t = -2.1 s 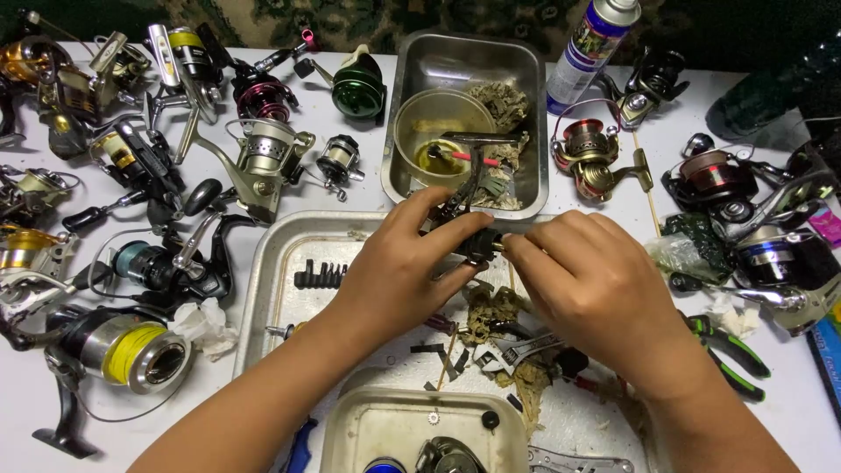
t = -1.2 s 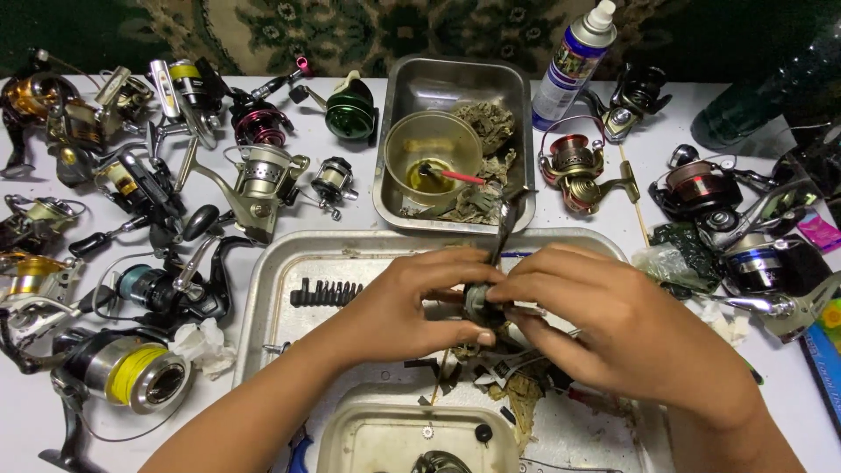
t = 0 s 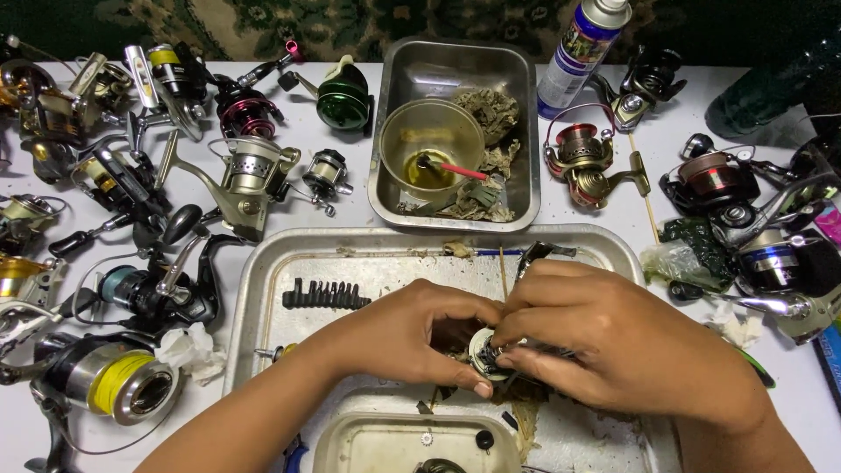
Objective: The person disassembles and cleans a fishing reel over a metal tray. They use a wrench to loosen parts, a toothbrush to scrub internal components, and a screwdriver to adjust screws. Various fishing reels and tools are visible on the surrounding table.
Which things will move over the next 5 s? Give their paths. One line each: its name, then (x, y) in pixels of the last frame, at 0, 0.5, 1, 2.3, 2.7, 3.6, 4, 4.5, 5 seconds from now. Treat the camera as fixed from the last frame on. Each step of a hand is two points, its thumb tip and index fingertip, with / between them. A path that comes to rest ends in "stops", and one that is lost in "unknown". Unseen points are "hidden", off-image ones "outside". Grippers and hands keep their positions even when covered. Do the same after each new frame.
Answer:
black fishing reel body: (486, 349) (487, 352) (482, 338) (461, 286) (452, 286) (408, 236) stops
silver adjustable wrench: (516, 380) (516, 380) (516, 380) (516, 380) (516, 380) (516, 380) (516, 380) (515, 371) (523, 400)
left hand: (484, 392)/(510, 333) (486, 395)/(507, 336) (488, 383)/(506, 322) (465, 285)/(489, 262) (440, 288)/(479, 283) (398, 240)/(424, 228) (394, 243)/(424, 233) (406, 242)/(428, 236) (404, 238)/(432, 228)
right hand: (500, 357)/(499, 348) (501, 362)/(502, 353) (515, 349)/(495, 337) (479, 292)/(468, 268) (497, 285)/(468, 264) (553, 359)/(541, 339) (576, 363)/(561, 355) (552, 384)/(525, 347) (565, 426)/(540, 391)

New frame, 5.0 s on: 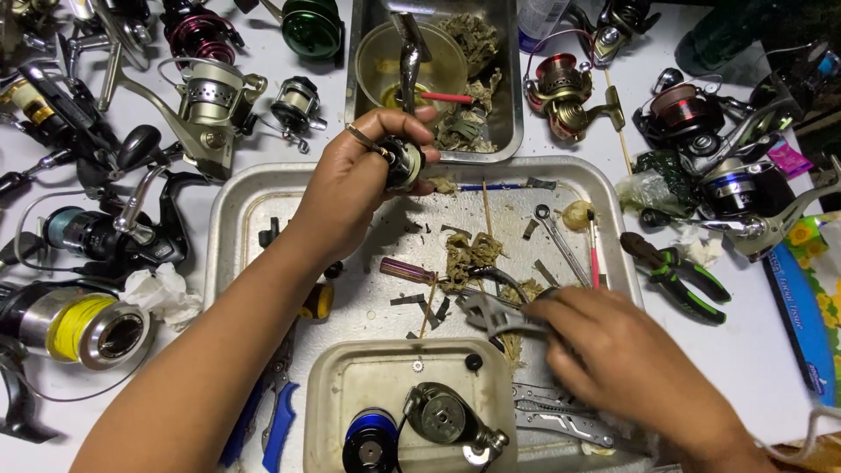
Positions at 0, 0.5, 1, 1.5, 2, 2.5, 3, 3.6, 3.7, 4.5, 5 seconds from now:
black fishing reel body: (399, 159) (411, 166) (406, 164) (410, 165) (404, 162) (415, 169) (423, 177) (427, 179) stops
reel crank handle with black knob: (510, 282) (507, 280) (515, 272) (613, 183) (555, 104) (503, 145) (483, 176) (496, 182) (499, 185) (508, 167) (511, 161)
silver adjustable wrench: (513, 319) (533, 351) stops
left hand: (392, 160)/(422, 145) (395, 166)/(433, 136) (393, 157)/(430, 126) (399, 157)/(438, 128) (394, 131)/(431, 105) (397, 136)/(442, 113) (416, 182)/(462, 130) (416, 186)/(464, 122) (410, 189)/(463, 116) (411, 203)/(476, 115) (410, 191)/(476, 112)
right hand: (552, 341)/(527, 313) (514, 289)/(512, 280) (530, 283)/(510, 254) (605, 188)/(571, 188) (519, 139)/(507, 121) (485, 183)/(478, 143) (487, 214)/(473, 171) (496, 213)/(488, 132) (509, 202)/(487, 140) (524, 171)/(507, 145) (529, 168)/(512, 135)

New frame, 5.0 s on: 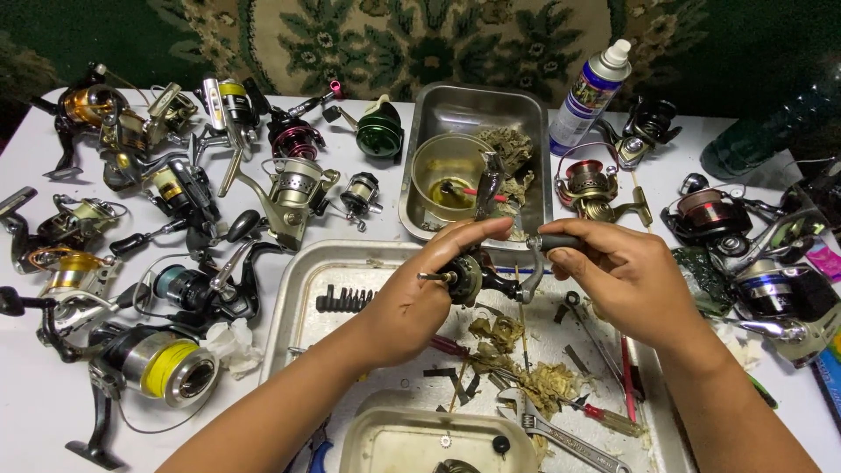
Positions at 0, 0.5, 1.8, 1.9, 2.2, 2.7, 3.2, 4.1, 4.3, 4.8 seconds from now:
reel crank handle with black knob: (537, 260) (522, 267) (535, 270) (534, 272) (518, 276) (514, 284) (516, 291) stops
left hand: (453, 281)/(509, 222) (447, 275)/(498, 219) (454, 301)/(513, 231) (454, 292)/(512, 231) (453, 277)/(489, 219) (464, 282)/(472, 194) (470, 290)/(481, 201) (465, 304)/(487, 203) (466, 305)/(487, 206) (460, 300)/(485, 204)
right hand: (556, 262)/(541, 232) (535, 274)/(528, 248) (546, 267)/(535, 251) (545, 270)/(539, 257) (513, 316)/(503, 257) (500, 301)/(498, 266) (509, 306)/(506, 276) (510, 308)/(505, 279) (513, 304)/(502, 286) (510, 300)/(490, 291)

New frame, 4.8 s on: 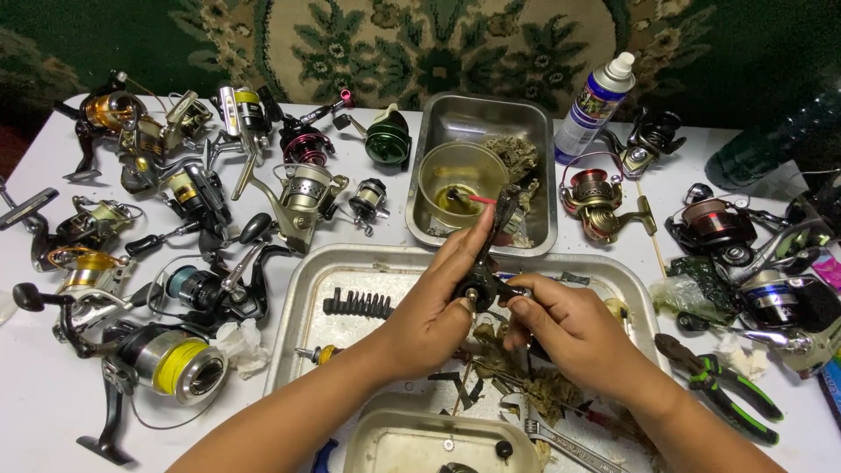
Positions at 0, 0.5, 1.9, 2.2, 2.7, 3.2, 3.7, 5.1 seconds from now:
black fishing reel body: (478, 285) (475, 286) (483, 301) (482, 299) (484, 300) (476, 292) (456, 264) (469, 284)
reel crank handle with black knob: (519, 296) (521, 299) (525, 309) (527, 309) (541, 298) (556, 287) (534, 307) (536, 291)
left hand: (465, 302)/(490, 209) (468, 294)/(490, 209) (522, 322)/(494, 207) (520, 312)/(495, 207) (522, 317)/(505, 215) (516, 305)/(498, 204) (494, 269)/(464, 182) (497, 297)/(496, 207)
right hand: (514, 304)/(494, 296) (511, 314)/(504, 283) (525, 318)/(522, 295) (523, 316)/(514, 307) (513, 314)/(512, 291) (562, 282)/(552, 268) (554, 334)/(550, 320) (550, 288)/(545, 284)

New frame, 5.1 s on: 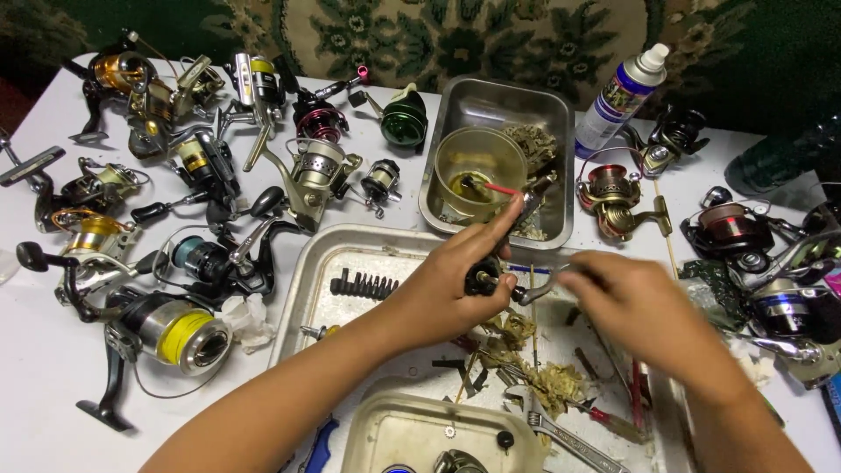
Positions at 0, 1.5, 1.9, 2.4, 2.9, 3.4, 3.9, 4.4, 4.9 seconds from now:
black fishing reel body: (485, 273) (469, 258) (469, 259) (468, 254) (472, 258) (466, 253) (468, 251) (478, 274) (477, 267)
reel crank handle with black knob: (548, 285) (540, 277) (558, 274) (517, 307) (521, 324) (510, 322) (514, 306) (523, 302) (564, 301)
left hand: (513, 288)/(519, 196) (497, 272)/(505, 183) (501, 267)/(505, 181) (498, 261)/(502, 171) (501, 271)/(504, 180) (501, 256)/(502, 178) (498, 261)/(501, 181) (505, 292)/(524, 204) (508, 280)/(517, 209)
right hand: (564, 282)/(557, 278) (559, 277)/(549, 273) (596, 283)/(580, 271) (526, 331)/(513, 351) (508, 374)/(544, 391) (495, 374)/(526, 398) (512, 342)/(518, 364) (528, 317)/(521, 320) (586, 315)/(577, 315)

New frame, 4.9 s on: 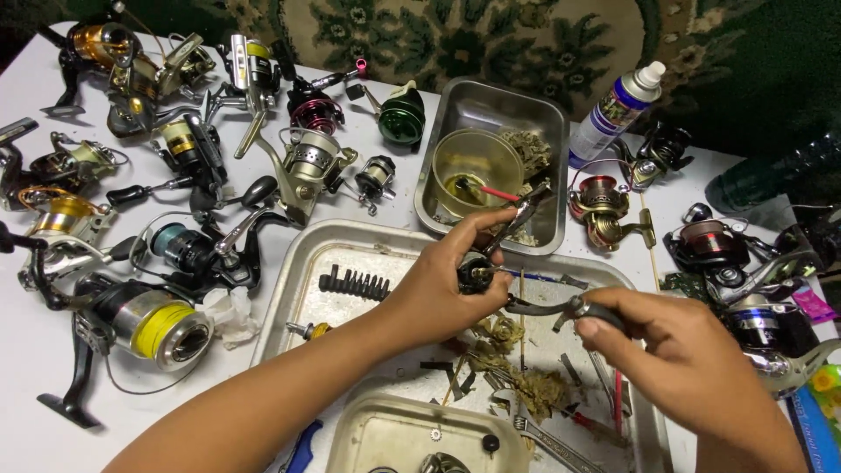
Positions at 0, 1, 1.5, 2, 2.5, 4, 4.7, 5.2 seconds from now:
black fishing reel body: (476, 271) (478, 275) (480, 277) (480, 278) (483, 282) (498, 297) stops
reel crank handle with black knob: (559, 309) (563, 328) (561, 329) (559, 332) (560, 338) (534, 334) stops
thin red-handled brush: (618, 394) (618, 394) (618, 394) (662, 325) (664, 319) (584, 328) (562, 356) (588, 363)
left hand: (507, 286)/(519, 215) (511, 287)/(521, 224) (514, 289)/(521, 227) (513, 292)/(521, 227) (514, 297)/(522, 233) (527, 327)/(525, 232) (530, 339)/(529, 236) (527, 328)/(528, 235)
right hand: (580, 323)/(570, 322) (634, 363)/(628, 358) (636, 383)/(619, 369) (647, 328)/(640, 321) (654, 321)/(648, 318) (542, 316)/(545, 311) (525, 339)/(527, 327) (545, 344)/(539, 333)

